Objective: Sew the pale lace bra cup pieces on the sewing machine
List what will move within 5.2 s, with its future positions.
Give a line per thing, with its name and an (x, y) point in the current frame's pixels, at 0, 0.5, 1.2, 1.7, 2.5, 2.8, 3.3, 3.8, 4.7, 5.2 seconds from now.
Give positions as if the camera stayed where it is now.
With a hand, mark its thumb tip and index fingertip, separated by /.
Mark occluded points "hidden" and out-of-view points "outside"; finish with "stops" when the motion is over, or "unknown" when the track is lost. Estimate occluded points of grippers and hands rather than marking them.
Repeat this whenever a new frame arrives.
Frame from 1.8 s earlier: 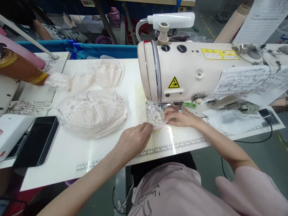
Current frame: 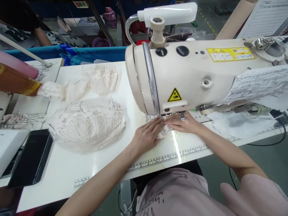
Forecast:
pale lace bra cup piece: (158, 126) (157, 124) (151, 121) (153, 121) (149, 119) (148, 118) (146, 115) (143, 113) (145, 114) (145, 115)
left hand: (158, 132)/(165, 125) (157, 130)/(164, 123) (149, 128)/(156, 122) (150, 128)/(156, 120) (159, 127)/(163, 118) (159, 126)/(163, 116) (155, 126)/(163, 119) (153, 126)/(160, 118) (155, 125)/(158, 116) (159, 125)/(159, 116)
right hand: (168, 126)/(163, 124) (169, 124)/(164, 122) (162, 126)/(155, 127) (164, 121)/(159, 123) (168, 120)/(163, 116) (168, 119)/(163, 114) (169, 118)/(160, 117) (164, 121)/(159, 123) (166, 120)/(162, 120) (169, 117)/(164, 115)

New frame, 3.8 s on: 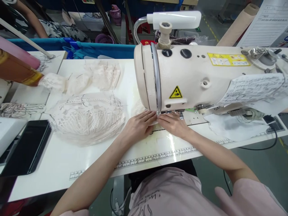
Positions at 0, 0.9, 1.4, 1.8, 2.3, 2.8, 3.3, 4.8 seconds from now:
pale lace bra cup piece: (143, 110) (145, 111) (145, 112) (145, 112) (143, 110) (140, 107) stops
left hand: (152, 123)/(159, 117) (154, 123)/(157, 115) (157, 123)/(158, 114) (157, 125)/(162, 117) (151, 123)/(158, 117) (153, 123)/(162, 116) (153, 122)/(161, 116) (159, 121)/(160, 115)
right hand: (163, 119)/(158, 121) (164, 118)/(161, 119) (168, 116)/(163, 114) (170, 116)/(164, 113) (167, 116)/(162, 117) (164, 119)/(158, 121) (163, 119)/(158, 121) (165, 118)/(161, 112)

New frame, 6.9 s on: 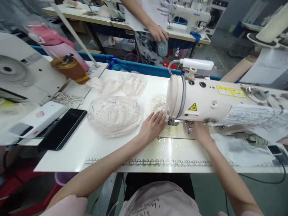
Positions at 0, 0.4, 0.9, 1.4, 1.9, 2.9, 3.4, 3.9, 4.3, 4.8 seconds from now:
pale lace bra cup piece: (157, 107) (158, 112) (156, 124) (156, 130) (156, 130) (158, 128) (157, 127) (155, 126) (152, 115) (156, 108)
green thread snips: hidden hidden (189, 138) (174, 146) (171, 144) (196, 134) stops
left hand: (163, 121)/(164, 117) (157, 100)/(153, 96) (156, 132)/(160, 131) (155, 151)/(158, 152) (157, 151)/(160, 152) unknown
right hand: (187, 122)/(189, 121) (200, 129)/(193, 122) (194, 146)/(185, 134) (174, 152)/(171, 144) (170, 150)/(167, 145) (161, 135)/(163, 128) (165, 130)/(165, 121) (162, 128)/(161, 117) (156, 122)/(157, 106) (162, 146)/(152, 138)

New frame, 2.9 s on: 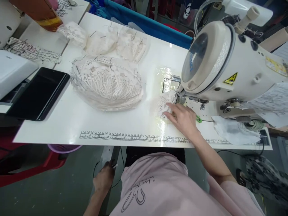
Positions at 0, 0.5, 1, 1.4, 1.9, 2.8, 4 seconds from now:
pale lace bra cup piece: (164, 105) (163, 104) (162, 103) (159, 89) (165, 81) stops
pale lace bra cup piece: (107, 83) (107, 83) (107, 83) (107, 83) (107, 83) (181, 126) (170, 119)
right hand: (166, 113)/(168, 106) (171, 109)/(172, 99) (169, 106)/(168, 93) (163, 98)/(166, 78) (169, 124)/(160, 115) (202, 119)/(196, 111) (185, 108)/(176, 104)

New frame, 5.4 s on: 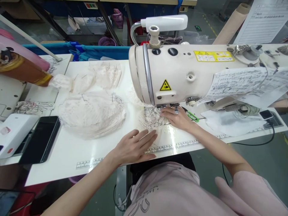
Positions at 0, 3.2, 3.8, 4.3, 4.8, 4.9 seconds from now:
pale lace bra cup piece: (153, 122) (154, 118) (151, 118) (151, 117) (153, 117) (154, 117)
left hand: (156, 149)/(159, 138) (149, 119)/(157, 113) (146, 118)/(155, 113) (147, 121)/(155, 113) (153, 120)/(157, 111) (154, 120)/(157, 111)

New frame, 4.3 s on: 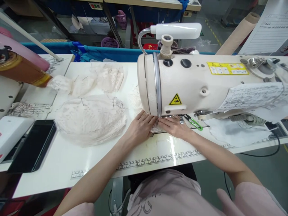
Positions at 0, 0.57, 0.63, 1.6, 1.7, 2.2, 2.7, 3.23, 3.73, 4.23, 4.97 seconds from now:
pale lace bra cup piece: (154, 124) (156, 124) (156, 124) (153, 119) (152, 119) (149, 116) (152, 120) (152, 122) (153, 124) (153, 125) (157, 124)
left hand: (150, 127)/(158, 119) (156, 127)/(160, 117) (157, 127)/(160, 118) (157, 124)/(160, 118) (157, 124)/(162, 120) (155, 124)/(158, 122) (151, 127)/(153, 129) (155, 129)/(161, 121) (151, 128)/(160, 120) (152, 129)/(160, 120) (155, 128)/(160, 118)
right hand: (164, 123)/(159, 124) (168, 121)/(163, 120) (168, 121)/(163, 120) (170, 121)/(162, 117) (170, 121)/(163, 118) (167, 121)/(160, 120) (160, 129)/(158, 129) (160, 132)/(159, 133) (158, 132)/(157, 133) (162, 129)/(158, 132) (167, 124)/(165, 124)

